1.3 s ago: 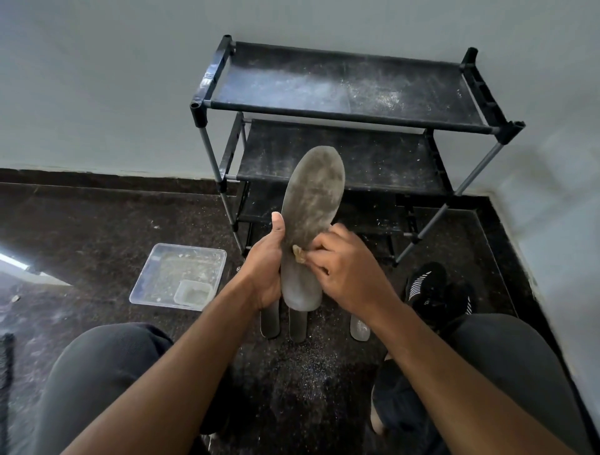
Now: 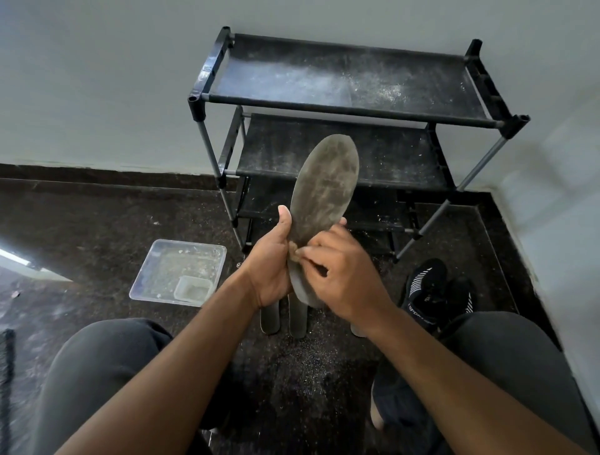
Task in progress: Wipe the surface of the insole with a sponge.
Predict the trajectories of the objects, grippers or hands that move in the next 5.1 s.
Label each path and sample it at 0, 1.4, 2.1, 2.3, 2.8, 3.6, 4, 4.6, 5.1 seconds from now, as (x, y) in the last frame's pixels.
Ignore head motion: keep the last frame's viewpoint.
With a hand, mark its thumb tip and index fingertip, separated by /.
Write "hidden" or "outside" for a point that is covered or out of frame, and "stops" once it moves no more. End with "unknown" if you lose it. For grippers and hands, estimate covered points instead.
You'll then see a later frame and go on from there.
dark stained grey insole: (319, 216) (288, 206) (281, 204) (281, 203) (302, 213) (288, 215) (287, 216) (304, 218) (288, 217)
small beige sponge: (294, 251) (283, 258) (283, 277) (296, 253) (307, 242) (294, 276) (285, 286) (287, 256) (283, 287)
left hand: (286, 207)/(336, 228) (257, 197)/(320, 210) (250, 198)/(313, 207) (250, 196)/(314, 207) (272, 203)/(330, 222) (257, 200)/(316, 213) (257, 201)/(317, 214) (275, 204)/(334, 225) (259, 203)/(321, 215)
right hand: (300, 253)/(301, 259) (289, 263)/(291, 261) (287, 279)/(291, 283) (303, 257)/(304, 259) (314, 244)/(319, 250) (292, 274)/(301, 280) (286, 284)/(291, 289) (291, 261)/(294, 264) (284, 286)/(288, 292)

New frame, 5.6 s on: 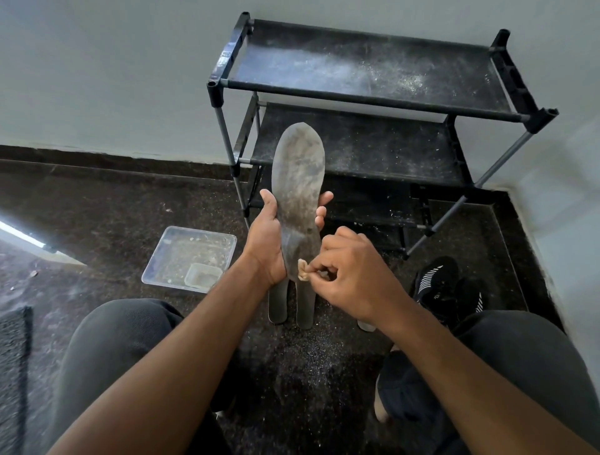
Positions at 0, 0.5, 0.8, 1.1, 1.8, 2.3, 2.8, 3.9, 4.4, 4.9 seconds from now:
dark stained grey insole: (299, 202) (298, 201) (301, 201) (303, 203) (333, 238) (332, 247) (342, 265) (333, 265) (328, 273) (327, 281)
small beige sponge: (303, 269) (300, 272) (304, 259) (304, 270) (337, 221) (329, 228) (348, 213) (330, 235) (321, 237) (335, 227)
left hand: (268, 188)/(327, 201) (268, 189)/(323, 200) (269, 188)/(325, 201) (273, 189)/(335, 204) (307, 213)/(345, 228) (320, 220)/(352, 235) (345, 235)/(372, 249) (331, 221)/(361, 238) (313, 216)/(350, 223) (327, 222)/(364, 236)
right hand: (301, 267)/(307, 276) (300, 272)/(305, 278) (305, 262)/(310, 266) (306, 268)/(313, 277) (343, 225)/(348, 224) (335, 228)/(337, 238) (357, 218)/(357, 217) (335, 237)/(332, 234) (326, 242)/(327, 238) (340, 230)/(338, 233)

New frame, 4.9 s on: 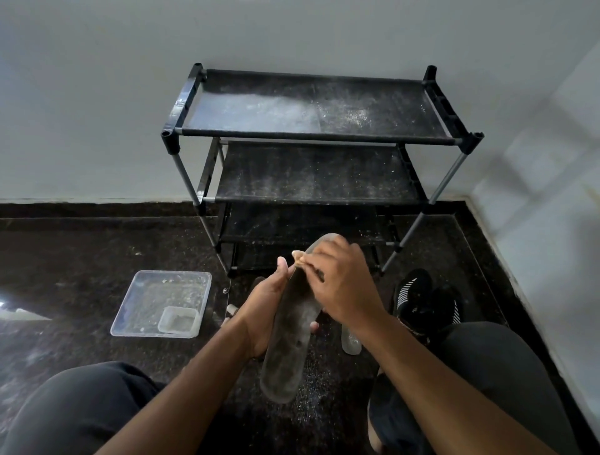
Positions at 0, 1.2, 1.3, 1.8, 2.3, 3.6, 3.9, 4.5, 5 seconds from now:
dark stained grey insole: (296, 315) (296, 313) (297, 312) (301, 310) (297, 304) (290, 306) (290, 294) (302, 275) (299, 265)
small beige sponge: (299, 259) (304, 247) (321, 233) (336, 232) (332, 234) (299, 266) (314, 259) (319, 243) (313, 245)
left hand: (290, 256)/(328, 265) (298, 257)/(331, 265) (298, 258)/(329, 255) (300, 258)/(330, 252) (291, 250)/(320, 242) (282, 250)/(315, 253) (274, 245)/(306, 247) (281, 248)/(317, 264) (274, 246)/(316, 264)
right hand: (303, 262)/(303, 265) (312, 252)/(311, 250) (330, 238)/(330, 239) (344, 235)/(343, 236) (338, 241)/(338, 238) (303, 269)/(303, 267) (315, 260)/(318, 256) (326, 245)/(327, 240) (323, 249)/(322, 249)

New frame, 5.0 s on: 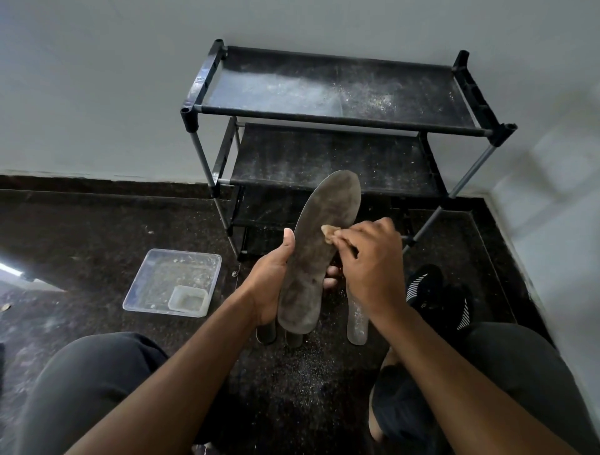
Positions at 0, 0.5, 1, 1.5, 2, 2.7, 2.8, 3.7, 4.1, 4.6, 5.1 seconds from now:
dark stained grey insole: (313, 251) (310, 266) (310, 261) (314, 258) (325, 243) (319, 219) (319, 220) (305, 224) (301, 227) (321, 230) (319, 228)
small beige sponge: (329, 233) (305, 251) (309, 247) (336, 229) (344, 220) (324, 232) (309, 247) (287, 276) (286, 279) (295, 261) (291, 270)
left hand: (289, 231)/(331, 251) (294, 235)/(329, 258) (294, 234)/(331, 257) (294, 232)/(331, 251) (297, 232)/(336, 247) (290, 227)/(328, 239) (286, 226)/(323, 243) (277, 220)/(320, 236) (274, 221)/(318, 233) (295, 237)/(328, 256) (290, 232)/(325, 247)
right hand: (339, 237)/(338, 237) (310, 256)/(311, 257) (315, 249)/(318, 250) (339, 236)/(341, 233) (346, 221)/(348, 220) (329, 235)/(332, 239) (314, 251)/(316, 252) (293, 280)/(299, 282) (294, 279)/(299, 279) (304, 260)/(307, 261) (297, 273)/(299, 275)

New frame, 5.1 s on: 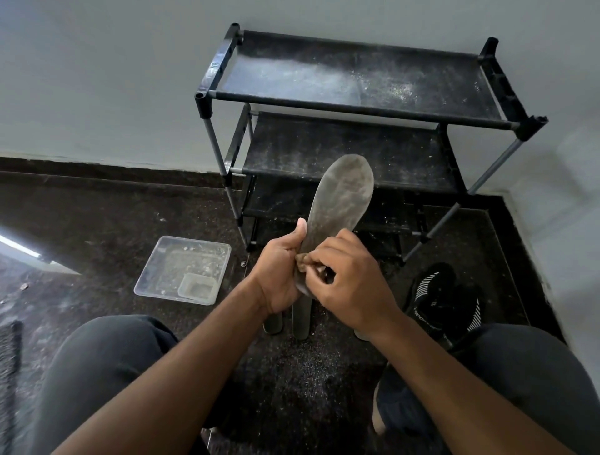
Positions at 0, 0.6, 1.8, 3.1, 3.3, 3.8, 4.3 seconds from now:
dark stained grey insole: (332, 220) (327, 218) (332, 255) (330, 314) stops
light grey insole with white powder: (361, 335) (361, 335) (361, 335) (361, 335) (361, 335) (361, 335) (379, 264)
small beige sponge: (302, 262) (304, 257) (357, 269) hidden hidden (381, 299) (377, 300)
left hand: (302, 223)/(337, 240) (299, 221)/(336, 236) (312, 245)/(333, 254) (325, 292)/(325, 298) (321, 294)/(325, 302) (351, 293)/(358, 290) (354, 293)/(358, 291)
right hand: (308, 265)/(310, 268) (311, 258)/(314, 260) (348, 250)/(348, 260) (339, 297)/(347, 299) (341, 296)/(346, 300) (388, 296)/(384, 298) (378, 298)/(377, 297)

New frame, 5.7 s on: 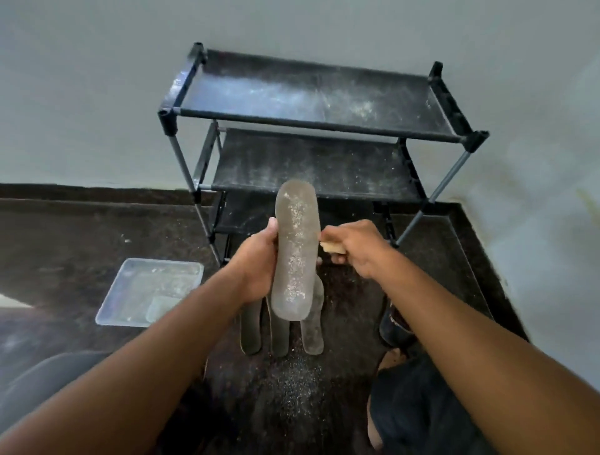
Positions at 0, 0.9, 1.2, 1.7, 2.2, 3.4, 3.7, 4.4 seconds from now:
light grey insole with white powder: (296, 250) (300, 244) (301, 233) (304, 232) (299, 244) (308, 247) (312, 246) (295, 261)
small beige sponge: (332, 247) (290, 301) (290, 286) (297, 299) (292, 302) (294, 310) (313, 303) (307, 324)
left hand: (278, 220)/(309, 235) (255, 227)/(324, 245) (259, 219)/(318, 231) (266, 222)/(335, 240) (262, 232)/(319, 246) (276, 239)/(337, 265) (280, 241)/(337, 261) (273, 267)/(319, 266)
right hand: (316, 239)/(322, 242) (292, 301)/(295, 283) (293, 297)/(297, 271) (296, 314)/(298, 281) (305, 309)/(302, 298) (304, 316)/(304, 306) (323, 313)/(325, 303) (319, 330)/(309, 307)

